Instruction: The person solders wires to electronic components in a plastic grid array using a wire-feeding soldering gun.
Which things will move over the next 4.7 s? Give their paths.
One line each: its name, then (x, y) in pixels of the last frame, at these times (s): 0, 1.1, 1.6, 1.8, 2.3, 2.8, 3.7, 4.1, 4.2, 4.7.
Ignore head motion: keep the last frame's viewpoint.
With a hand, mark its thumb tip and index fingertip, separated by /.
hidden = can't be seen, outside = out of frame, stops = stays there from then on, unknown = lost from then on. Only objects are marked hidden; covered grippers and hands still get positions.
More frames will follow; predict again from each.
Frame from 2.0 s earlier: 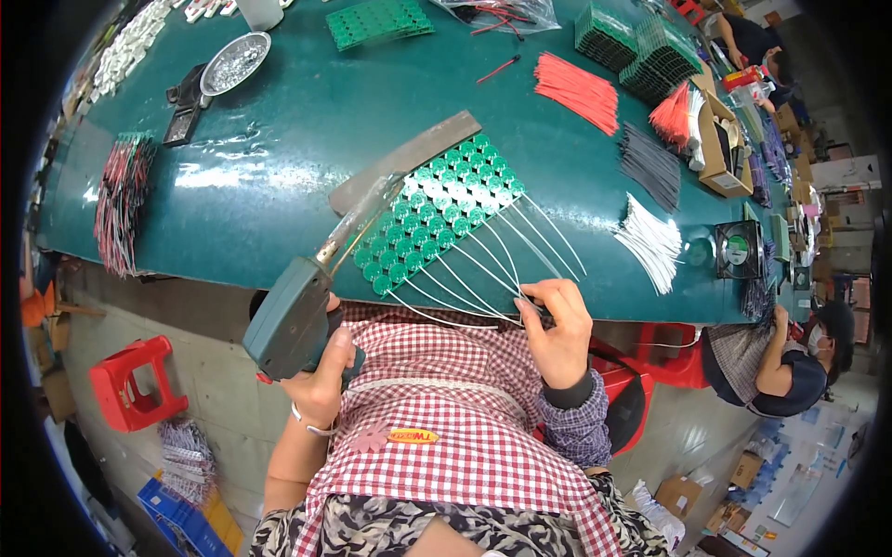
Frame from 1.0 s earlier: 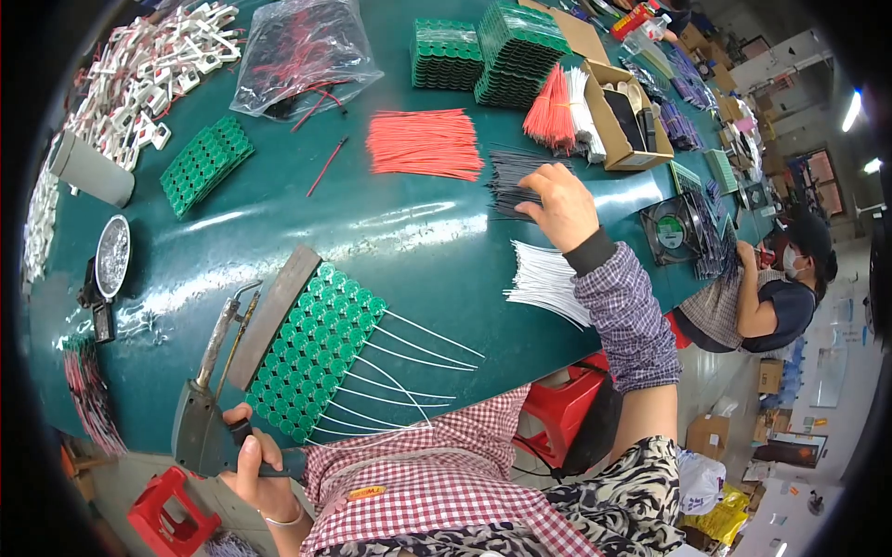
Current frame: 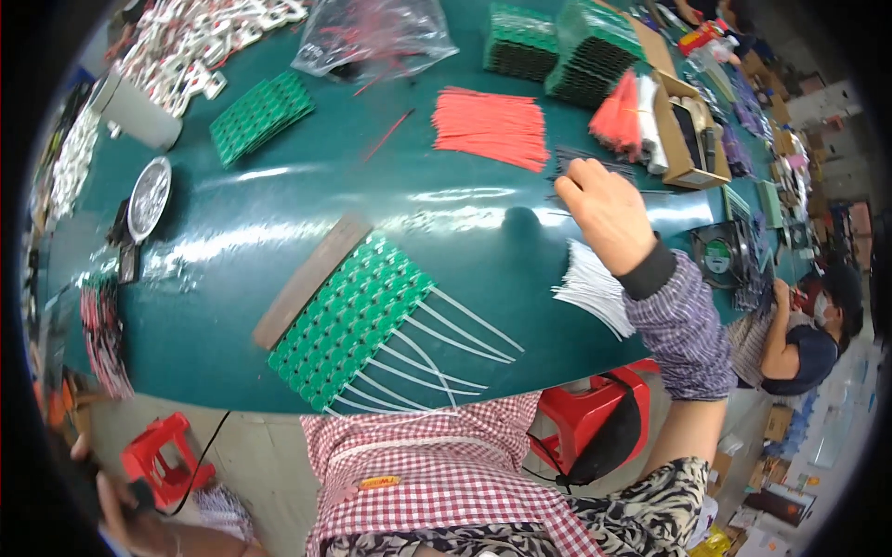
dark green wire-feeding soldering gun: (92, 480) (288, 371) (342, 379) (344, 378) (346, 380) (336, 392) (327, 395) (338, 397) stops
small bunch of black wires: (569, 181) (487, 308) (486, 308) (486, 307) (485, 308) (485, 307) (477, 320) stops
left hand: (107, 469)/(89, 436) (326, 411)/(303, 364) (361, 404)/(352, 377) (362, 405)/(356, 381) (363, 407)/(356, 381) (359, 416)/(353, 393) (352, 418)/(341, 385) (357, 419)/(348, 395) stops
right hand: (572, 202)/(569, 196) (457, 304)/(448, 290) (461, 314)/(446, 291) (461, 313)/(446, 293) (461, 311)/(446, 294) (461, 311)/(445, 295) (451, 325)/(435, 308) (446, 331)/(433, 305) unknown

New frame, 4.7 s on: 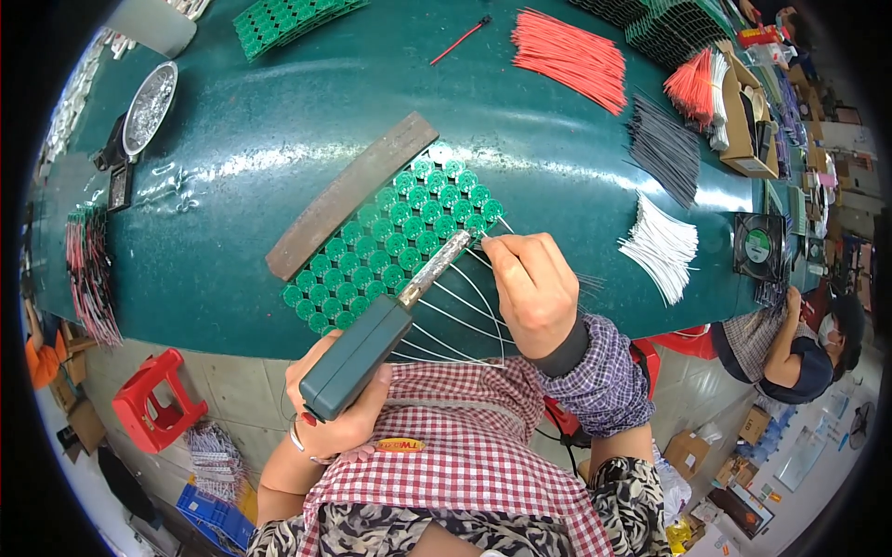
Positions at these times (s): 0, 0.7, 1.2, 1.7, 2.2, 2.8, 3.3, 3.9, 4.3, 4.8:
dark green wire-feeding soldering gun: (362, 347) (356, 350) (351, 350) (353, 354) (356, 358) (349, 363) (339, 369) (336, 374) (349, 372) (325, 382)
small bunch of black wires: (536, 261) (536, 262) (536, 261) (540, 265) (522, 274) (521, 275) (521, 276) (507, 288) stops

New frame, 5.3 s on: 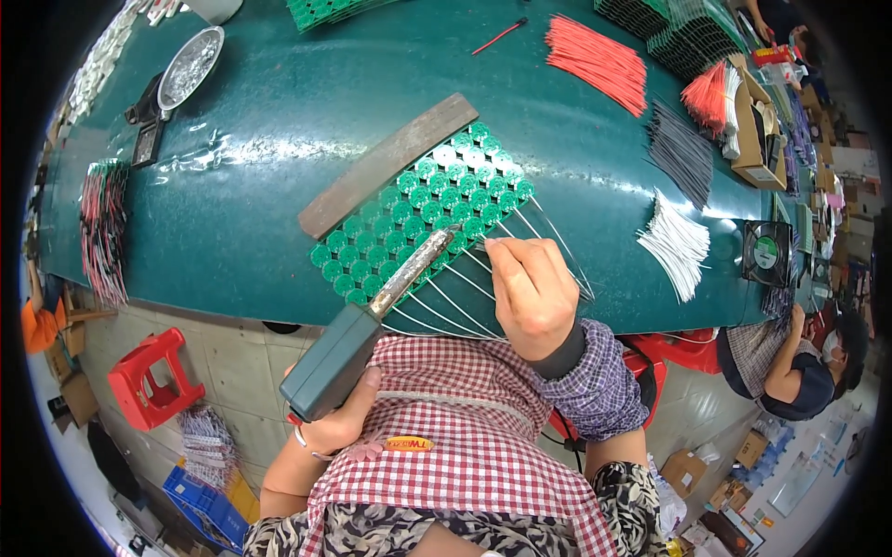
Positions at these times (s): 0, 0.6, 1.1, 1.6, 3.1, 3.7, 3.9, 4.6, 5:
dark green wire-feeding soldering gun: (339, 354) (349, 363) (357, 365) (337, 372) (343, 378) (332, 379) (330, 382) (340, 384) (341, 386)
small bunch of black wires: (534, 269) (514, 282) (514, 282) (514, 282) hidden hidden (501, 293) (484, 304) (485, 304)
left hand: (376, 376)/(364, 349) (373, 386)/(365, 360) (372, 387)/(368, 367) (365, 388)/(355, 358) (363, 397)/(357, 378) (359, 397)/(348, 372) (357, 399)/(347, 375) (357, 405)/(351, 386) (359, 405)/(352, 387)
right hand: (501, 269)/(493, 242) (482, 281)/(472, 257) (484, 274)/(473, 256) (484, 274)/(472, 255) unknown

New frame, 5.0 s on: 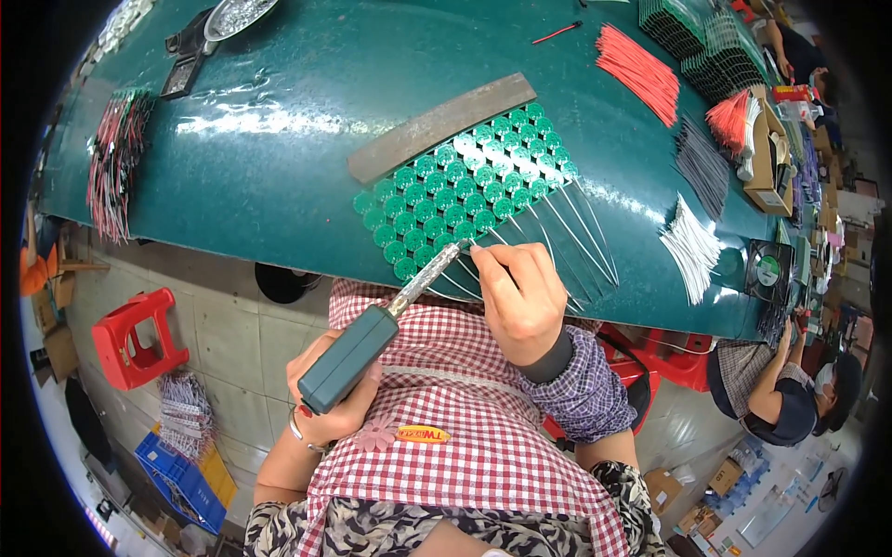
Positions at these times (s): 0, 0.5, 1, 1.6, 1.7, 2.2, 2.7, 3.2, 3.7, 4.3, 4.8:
dark green wire-feeding soldering gun: (354, 351) (338, 357) (339, 358) (345, 362) (346, 363) (331, 364) (328, 372) (336, 371) (323, 376) stops
small bunch of black wires: (519, 277) (520, 277) (505, 286) (504, 285) (503, 286) (504, 286) (489, 294) (487, 294) (486, 294) (488, 296) (473, 304)
left hand: (370, 374)/(367, 353) (366, 377)/(358, 352) (362, 381)/(355, 357) (365, 385)/(359, 363) (365, 384)/(359, 363) (358, 384)/(352, 360) (354, 388)/(345, 364) (358, 390)/(350, 373) (350, 390)/(342, 371) (350, 389)/(339, 368) (349, 394)/(341, 381)
right hand: (489, 268)/(479, 249) (489, 269)/(479, 248) (475, 278)/(464, 258) (473, 276)/(463, 258) (474, 276)/(462, 258) (475, 276)/(463, 257) (461, 284)/(448, 270) (459, 284)/(445, 269) (459, 283)/(445, 268) (459, 286)/(448, 268) (444, 291)/(430, 282)

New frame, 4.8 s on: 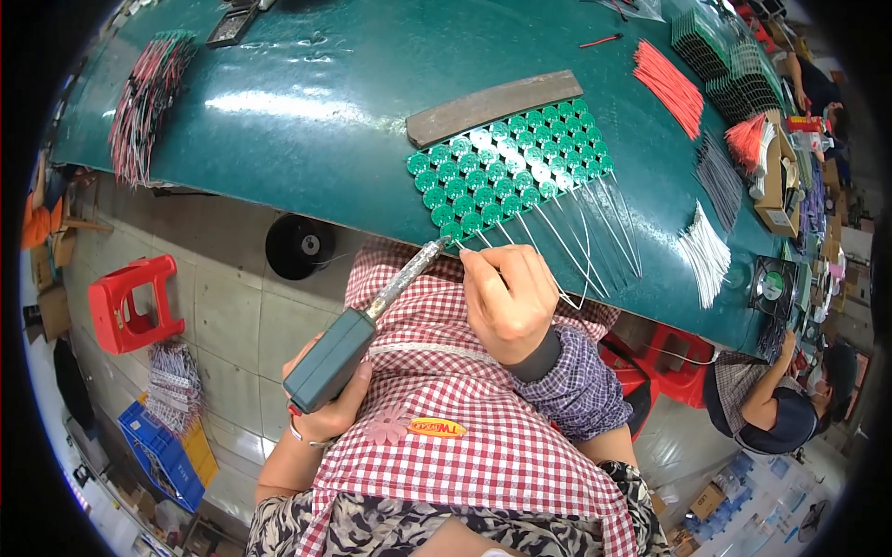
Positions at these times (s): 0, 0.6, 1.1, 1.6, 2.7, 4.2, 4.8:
dark green wire-feeding soldering gun: (334, 354) (324, 363) (310, 348) (320, 348) (328, 349) (352, 218) (339, 174)
green circuit board panel with white wires: (510, 167) (510, 167) (510, 167) (510, 167) (510, 167) (500, 176) (499, 152)
left hand: (363, 369)/(356, 353) (357, 374)/(349, 357) (349, 362)/(341, 327) (352, 360)/(346, 332) (359, 363)/(351, 342) (408, 255)/(388, 193) (394, 209)/(357, 143)

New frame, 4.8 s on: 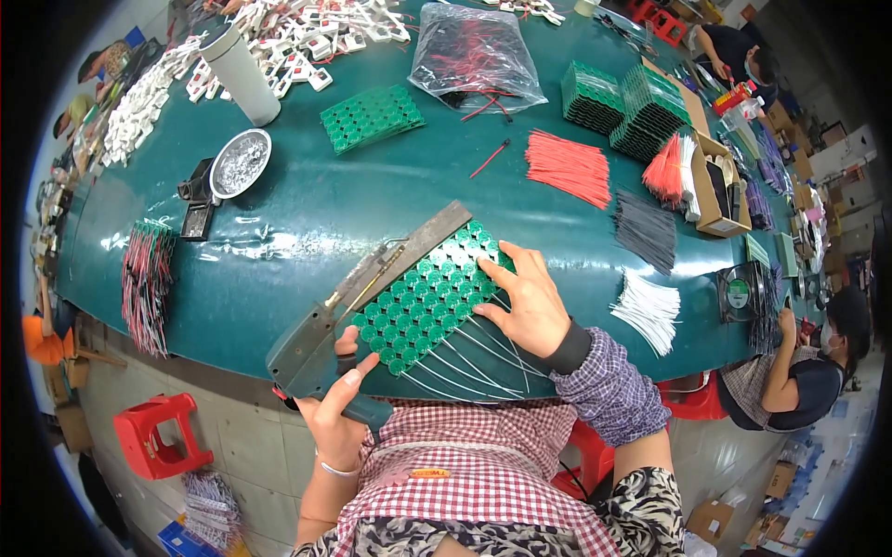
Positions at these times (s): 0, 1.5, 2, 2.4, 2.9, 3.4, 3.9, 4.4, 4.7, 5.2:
dark green wire-feeding soldering gun: (309, 354) (292, 336) (301, 331) (295, 330) (299, 316) (388, 340) (425, 346) (415, 352) (406, 351) (402, 349)
small bunch of red wires: hidden (568, 160) (569, 162) (593, 157) (612, 229) (552, 297) stops
left hand: (352, 373)/(317, 326) (334, 363)/(309, 319) (342, 361)/(325, 318) (338, 357)/(322, 316) (342, 349)/(331, 303) (409, 368)/(401, 334) (434, 370)/(431, 349) (428, 372)/(426, 355) (423, 373)/(420, 349) (423, 374)/(413, 342)
right hand: (482, 310)/(483, 259) (553, 165)/(550, 163) (548, 165)/(546, 162) (552, 174)/(553, 173) (549, 232)/(545, 227) (526, 291)/(522, 274) stops

